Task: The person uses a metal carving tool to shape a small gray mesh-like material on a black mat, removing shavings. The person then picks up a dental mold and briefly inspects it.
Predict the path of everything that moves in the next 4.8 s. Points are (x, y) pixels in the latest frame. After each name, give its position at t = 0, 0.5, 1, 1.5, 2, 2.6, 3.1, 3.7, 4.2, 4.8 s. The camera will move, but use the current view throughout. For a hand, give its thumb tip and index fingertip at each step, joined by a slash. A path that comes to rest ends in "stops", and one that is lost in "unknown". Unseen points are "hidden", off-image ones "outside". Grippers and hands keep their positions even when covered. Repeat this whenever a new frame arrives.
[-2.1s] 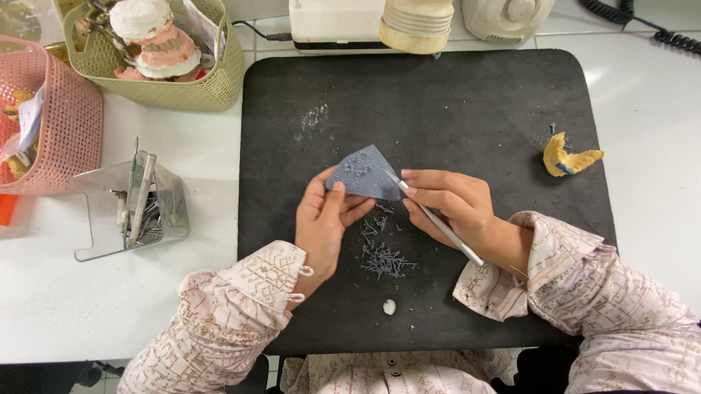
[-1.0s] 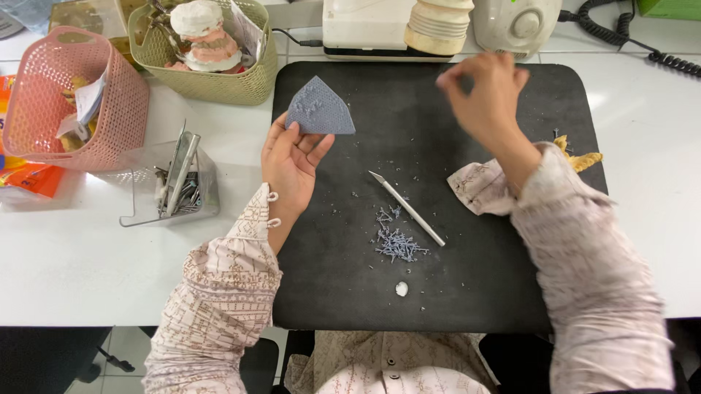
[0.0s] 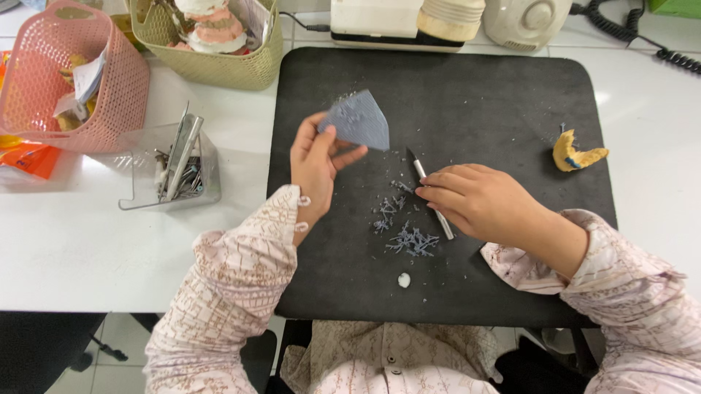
gray mesh piece: (357, 120) (380, 141) (378, 144) (391, 134) (400, 149) (399, 154) (410, 144) stops
metal carving knife: (432, 197) (431, 206) (436, 198) (433, 209) (539, 138) (475, 142) (472, 140) (480, 139) stops
left hand: (329, 129)/(338, 120) (361, 160)/(366, 125) (376, 154)/(372, 129) (373, 128)/(373, 120) (386, 147)/(384, 133) (370, 145)/(385, 137) (397, 167)/(397, 134) (388, 155)/(401, 145) stops
right hand: (435, 209)/(419, 194) (443, 207)/(428, 202) (440, 205)/(425, 200) (440, 207)/(424, 201) (496, 143)/(521, 132) (454, 147)/(445, 140) (449, 150)/(449, 141) (456, 146)/(453, 142) stops

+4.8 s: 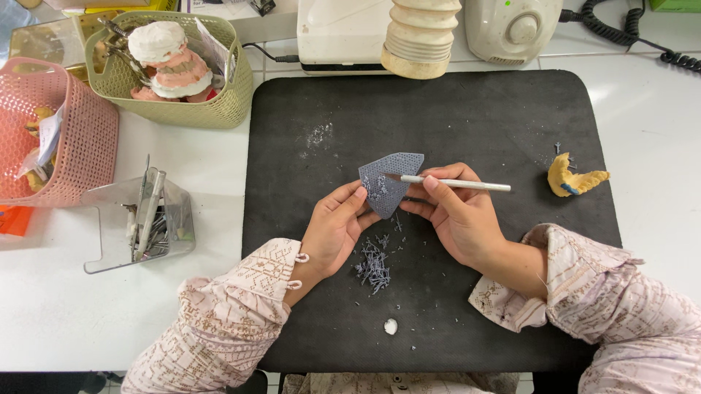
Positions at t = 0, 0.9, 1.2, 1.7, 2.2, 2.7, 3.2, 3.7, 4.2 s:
gray mesh piece: (389, 181) (386, 181) (386, 181) (385, 178) (386, 171) (387, 172) (404, 185) (401, 186) (389, 190)
metal carving knife: (450, 183) (441, 185) (440, 186) (439, 188) (437, 190) (462, 196) (442, 208) (435, 210) (430, 211)
left hand: (359, 189)/(379, 181) (360, 190)/(379, 182) (363, 189)/(382, 182) (363, 189)/(381, 181) (368, 188)/(385, 178) (366, 192)/(381, 180) (391, 218)/(396, 195) (388, 214)/(394, 195) (364, 194)/(376, 188)
right hand: (434, 178)/(432, 176) (425, 180)/(424, 180) (422, 181)/(422, 180) (419, 183)/(418, 181) (413, 183)/(414, 179) (430, 180)/(425, 174) (402, 202)/(411, 195) (405, 202)/(409, 197) (400, 209)/(403, 196)

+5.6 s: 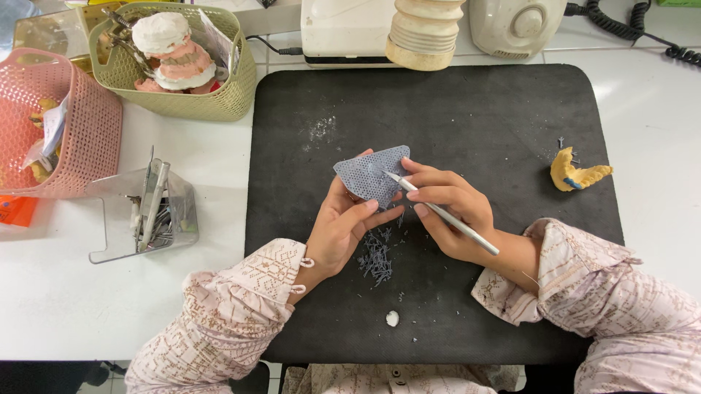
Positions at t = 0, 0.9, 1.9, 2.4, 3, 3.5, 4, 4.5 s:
metal carving knife: (445, 214) (437, 231) (427, 233) (425, 230) (434, 231) (433, 234) (429, 232) (435, 224)
left hand: (372, 202)/(368, 155) (363, 191)/(367, 169) (369, 191)/(381, 182) (364, 187)/(378, 180) (366, 190)/(378, 181) stops
right hand: (417, 206)/(414, 196) (405, 213)/(407, 207) (397, 209)/(408, 207) (397, 210)/(399, 198) (403, 216)/(414, 213) (403, 215)/(413, 211) (406, 215)/(411, 210) (410, 215)/(417, 208)

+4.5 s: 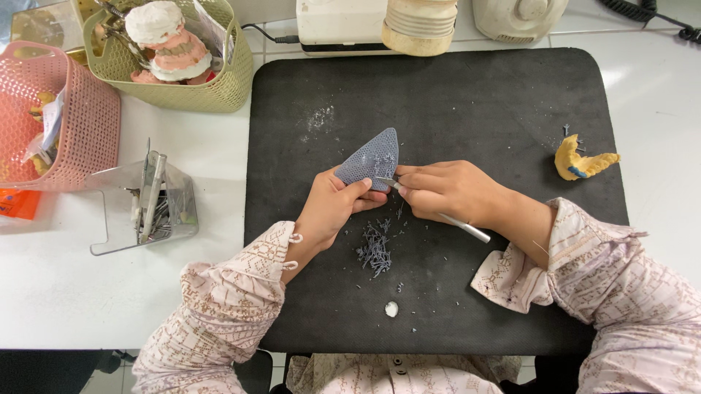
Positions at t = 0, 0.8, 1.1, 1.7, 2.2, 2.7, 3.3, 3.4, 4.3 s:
gray mesh piece: (372, 163) (381, 170) (380, 174) (381, 181) (385, 187) (388, 189) (397, 182) (384, 177) (388, 187)
metal carving knife: (436, 211) (468, 143) (464, 148) (462, 155) (464, 154) (462, 152) (438, 163) (439, 163) (471, 149)
left hand: (369, 179)/(377, 174) (382, 195)/(388, 167) (382, 189)/(390, 171) (384, 191)/(393, 186) (385, 194)/(394, 189) (385, 196)/(395, 189) (383, 186)/(390, 178) (377, 182)/(382, 172) (381, 193)/(387, 184)
right hand: (411, 202)/(418, 195) (440, 152)/(428, 148) (433, 157)/(423, 154) (427, 165)/(427, 163) (424, 170)/(425, 170) (421, 172)/(420, 172) (412, 197)/(408, 195) (411, 195)/(410, 194) (436, 167)/(435, 160)

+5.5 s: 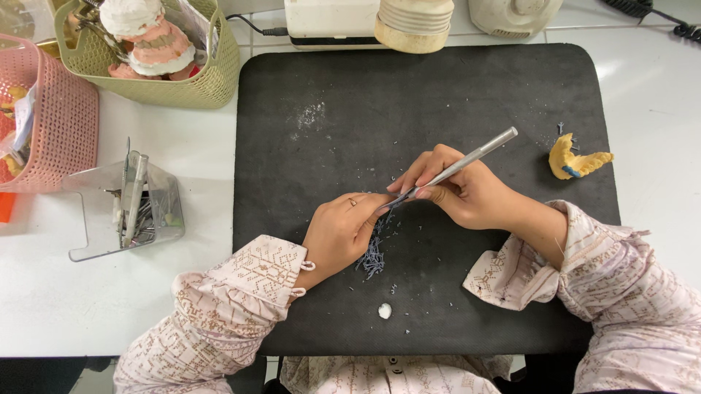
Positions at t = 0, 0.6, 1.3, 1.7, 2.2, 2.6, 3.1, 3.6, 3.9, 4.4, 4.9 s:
gray mesh piece: (394, 202) (394, 198) (379, 196) (378, 192) (385, 193) (384, 196) (386, 202) stops
metal carving knife: (458, 166) (456, 168) (458, 152) (464, 155) (467, 143) (468, 147) (469, 152) (462, 152) (459, 151) (457, 156) (465, 156)
left hand: (382, 210)/(385, 200) (382, 203)/(385, 193) (380, 202)/(385, 190) (377, 205)/(385, 185) (374, 193)/(384, 187) (378, 197)/(388, 185) (378, 197)/(389, 189) stops
right hand: (419, 190)/(423, 184) (419, 191)/(422, 186) (425, 172)/(425, 170) (429, 172)/(429, 168) (442, 152)/(438, 152) (439, 158)/(434, 158) (435, 165)/(433, 164) (428, 166)/(428, 166) (425, 168)/(426, 166) (424, 175)/(423, 176) (429, 170)/(429, 168)

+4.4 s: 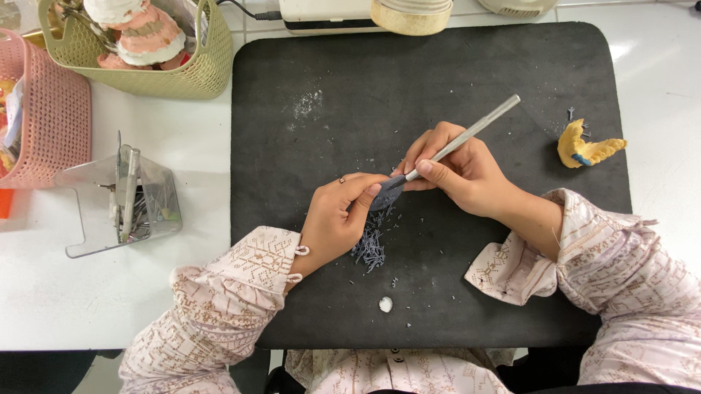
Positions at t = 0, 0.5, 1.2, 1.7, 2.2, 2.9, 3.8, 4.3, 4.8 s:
gray mesh piece: (387, 193) (384, 194) (381, 188) (380, 191) (381, 192) (380, 190) (385, 204) (379, 192) (374, 185)
metal carving knife: (458, 141) (467, 141) (465, 136) (456, 139) (447, 145) (453, 141) (441, 137) (465, 133) (470, 150)
left hand: (377, 185)/(389, 180) (375, 184)/(388, 179) (369, 176)/(382, 169) (370, 177)/(380, 172) (370, 175)/(382, 172) (368, 174)/(382, 171) (380, 186)/(390, 186) (367, 177)/(384, 175) (335, 164)/(385, 157)
right hand: (424, 162)/(423, 163) (429, 156)/(429, 154) (433, 147)/(431, 148) (424, 153)/(424, 151) (415, 164)/(415, 163) (422, 150)/(422, 151) (411, 159)/(415, 161) (435, 143)/(432, 145) (430, 159)/(428, 153)

